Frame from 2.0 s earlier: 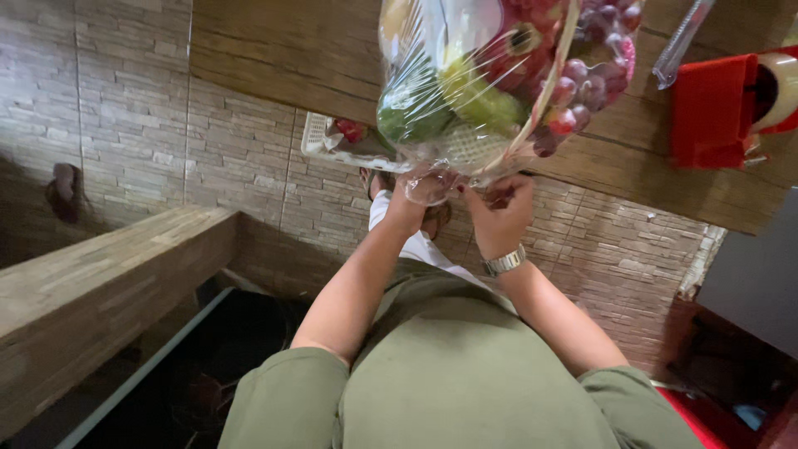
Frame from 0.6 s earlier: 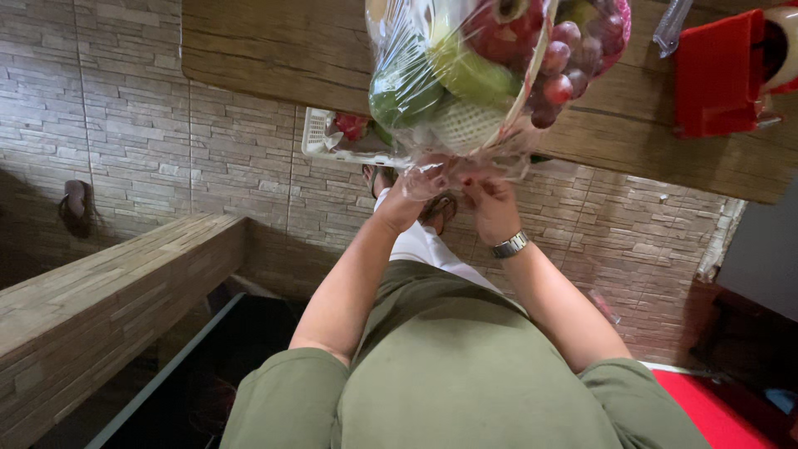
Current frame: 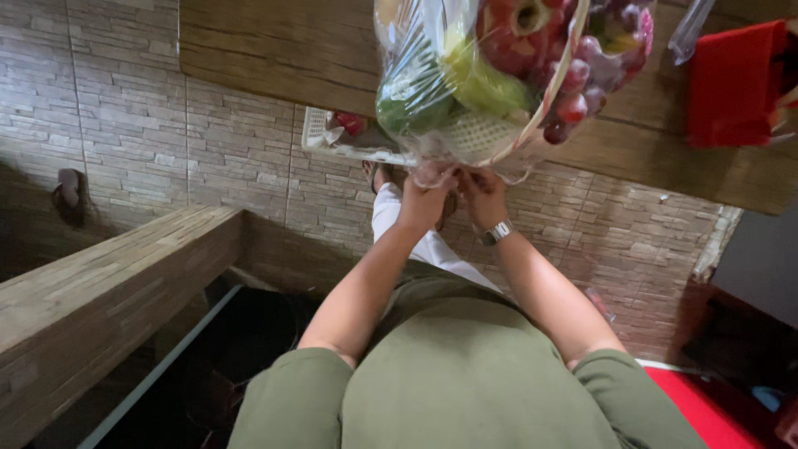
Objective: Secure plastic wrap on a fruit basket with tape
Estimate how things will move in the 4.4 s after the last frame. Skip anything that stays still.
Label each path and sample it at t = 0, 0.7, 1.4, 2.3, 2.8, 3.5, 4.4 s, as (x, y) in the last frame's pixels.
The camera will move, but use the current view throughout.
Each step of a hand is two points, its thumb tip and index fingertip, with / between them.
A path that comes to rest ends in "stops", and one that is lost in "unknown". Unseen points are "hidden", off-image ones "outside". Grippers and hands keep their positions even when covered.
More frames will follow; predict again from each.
fruit basket in clear plastic wrap: (505, 69) (503, 63) (502, 68) (486, 44) (482, 40) (471, 43) (459, 35)
left hand: (458, 180)/(456, 174) (418, 191)/(413, 181) (429, 170)/(415, 163) (434, 170)/(433, 169) (436, 169)/(436, 170) (429, 168)/(428, 171) (421, 167)/(423, 159)
right hand: (461, 178)/(457, 184) (478, 177)/(476, 190) (482, 171)/(478, 190) (763, 140)/outside outside (673, 219)/(683, 199) (454, 163)/(448, 172)

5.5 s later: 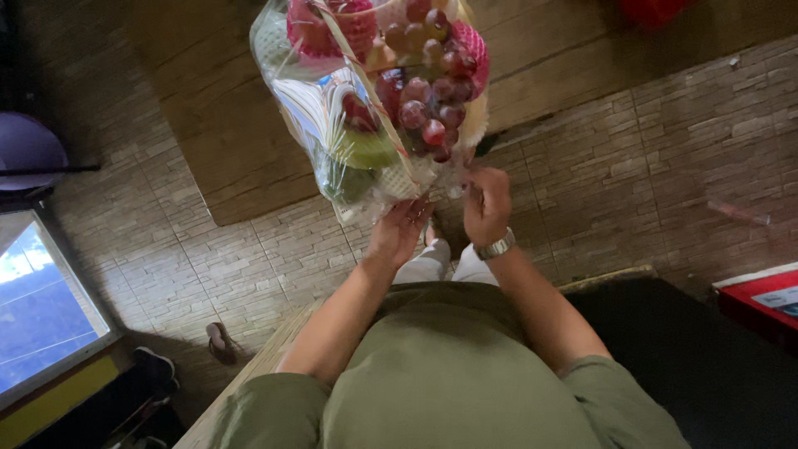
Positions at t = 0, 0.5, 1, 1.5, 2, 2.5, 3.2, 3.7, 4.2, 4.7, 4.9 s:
left hand: (407, 210)/(411, 210) (452, 209)/(456, 205) (455, 197)/(451, 203) (442, 233)/(447, 219) (453, 240)/(448, 238) (430, 208)/(430, 212) (418, 215)/(412, 220) (412, 212)/(405, 220) (415, 212)/(412, 219) (423, 215)/(427, 216) (417, 216)/(417, 215)
right hand: (476, 188)/(475, 179) (491, 195)/(485, 192) (489, 193)/(487, 192) (463, 213)/(461, 215) (471, 204)/(462, 202) (486, 194)/(481, 201) (472, 190)/(474, 185) (467, 186)/(468, 185) (437, 228)/(438, 229) (428, 221)/(430, 220) (428, 209)/(432, 213)

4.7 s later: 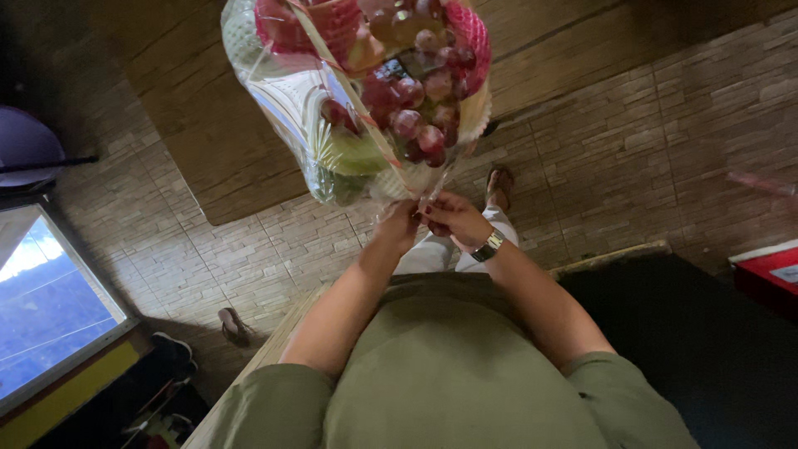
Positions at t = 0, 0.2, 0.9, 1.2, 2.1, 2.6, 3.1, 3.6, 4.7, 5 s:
fruit basket in clear plastic wrap: (359, 90) (359, 95) (359, 91) (358, 88) (364, 89) (361, 88) (361, 92) (359, 93) (377, 75) (367, 81)
left hand: (421, 207)/(426, 209) (415, 210)/(415, 208) (418, 203)/(419, 203) (415, 204)/(412, 209) (416, 218)/(407, 203) (416, 205)/(412, 209) (421, 220)/(420, 213) (414, 206)/(407, 211) (418, 187)/(415, 190) (417, 195)/(419, 202)
right hand: (426, 215)/(429, 214) (426, 203)/(430, 207) (430, 196)/(432, 201) (588, 121)/(592, 116) outside (478, 189)/(477, 190) (437, 189)/(443, 206) (450, 194)/(457, 208) outside outside

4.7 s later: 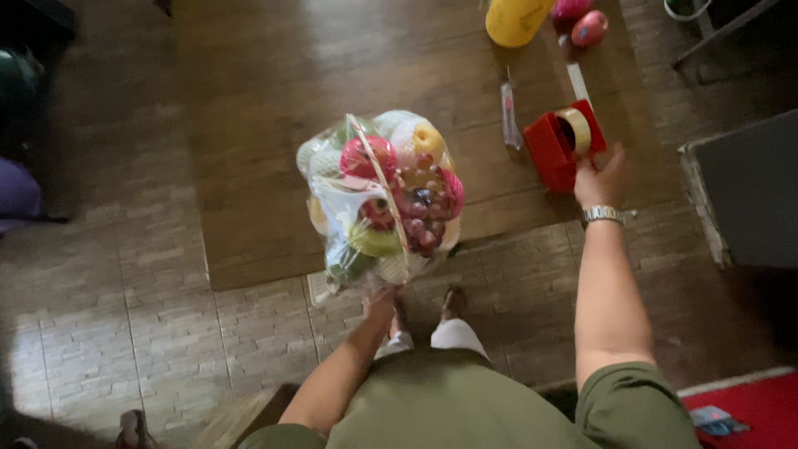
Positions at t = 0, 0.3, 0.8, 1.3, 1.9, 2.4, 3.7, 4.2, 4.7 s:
left hand: (399, 285)/(395, 288) (396, 293)/(396, 300) (397, 296)/(395, 299) (397, 298)/(395, 302) (400, 301)/(396, 299) (397, 299)/(389, 295) (417, 298)/(414, 284) (426, 293)/(414, 267) (413, 298)/(412, 294)
right hand: (589, 154)/(614, 147) (597, 160)/(587, 185) (595, 190)/(590, 199) (443, 299)/(443, 295) (414, 284)/(414, 293) (421, 269)/(432, 276) (591, 165)/(593, 172) (601, 185)/(602, 190) (498, 271)/(489, 268)

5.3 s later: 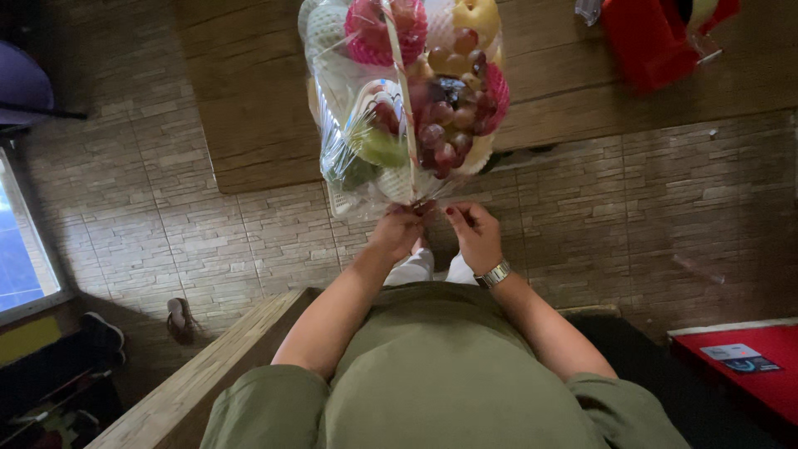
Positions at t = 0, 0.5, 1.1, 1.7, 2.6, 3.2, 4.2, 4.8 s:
fruit basket in clear plastic wrap: (404, 92) (402, 96) (402, 98) (399, 92) (395, 93) (390, 101) (405, 101) (400, 93)
left hand: (429, 228)/(429, 226) (434, 229)/(433, 223) (425, 230)/(426, 226) (427, 215)/(417, 224) (428, 221)/(422, 211) (424, 220)/(420, 217) (417, 231)/(417, 230) (427, 230)/(423, 199)
right hand: (452, 215)/(451, 219) (449, 203)/(446, 215) (451, 200)/(450, 214) (453, 197)/(471, 213) (706, 35)/(713, 57) (717, 101)/(726, 83) (442, 197)/(458, 205) (694, 92)/(724, 91)

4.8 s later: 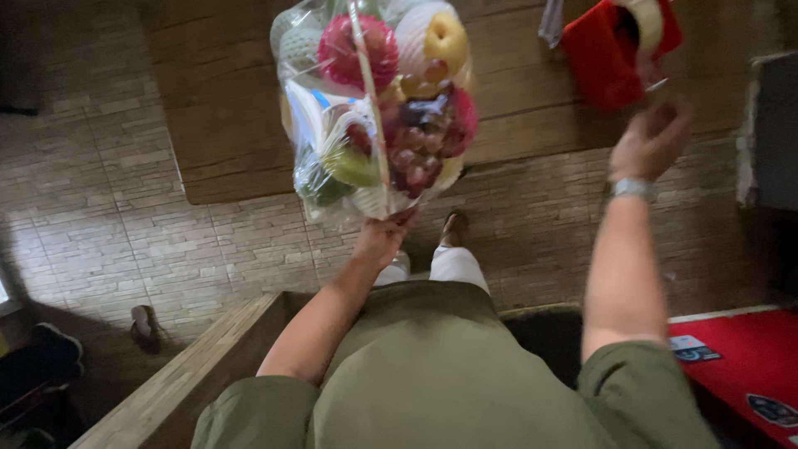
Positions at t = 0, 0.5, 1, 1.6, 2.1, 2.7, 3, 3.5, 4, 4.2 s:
fruit basket in clear plastic wrap: (374, 106) (380, 104) (388, 101) (414, 97) (418, 109) (412, 120) (414, 118) (419, 117) stops
strip of clear tape: hidden hidden (650, 87) (504, 217) (448, 217) (440, 216) (433, 221) (449, 218) hidden hidden
left hand: (401, 240)/(397, 210) (429, 231)/(434, 219) (426, 240)/(417, 224) (390, 233)/(403, 229) (412, 244)/(413, 245) (394, 233)/(406, 234) (401, 234)/(408, 236) (394, 236)/(400, 240) (402, 220)/(398, 222) (399, 219)/(395, 223)
right hand: (646, 116)/(671, 116) (661, 70)/(667, 72) (650, 110)/(650, 116) (465, 244)/(515, 214) (413, 243)/(449, 224) (427, 249)/(443, 220) (437, 247)/(437, 229) (448, 250)/(453, 217) (432, 219)/(462, 199) (437, 211)/(464, 184)

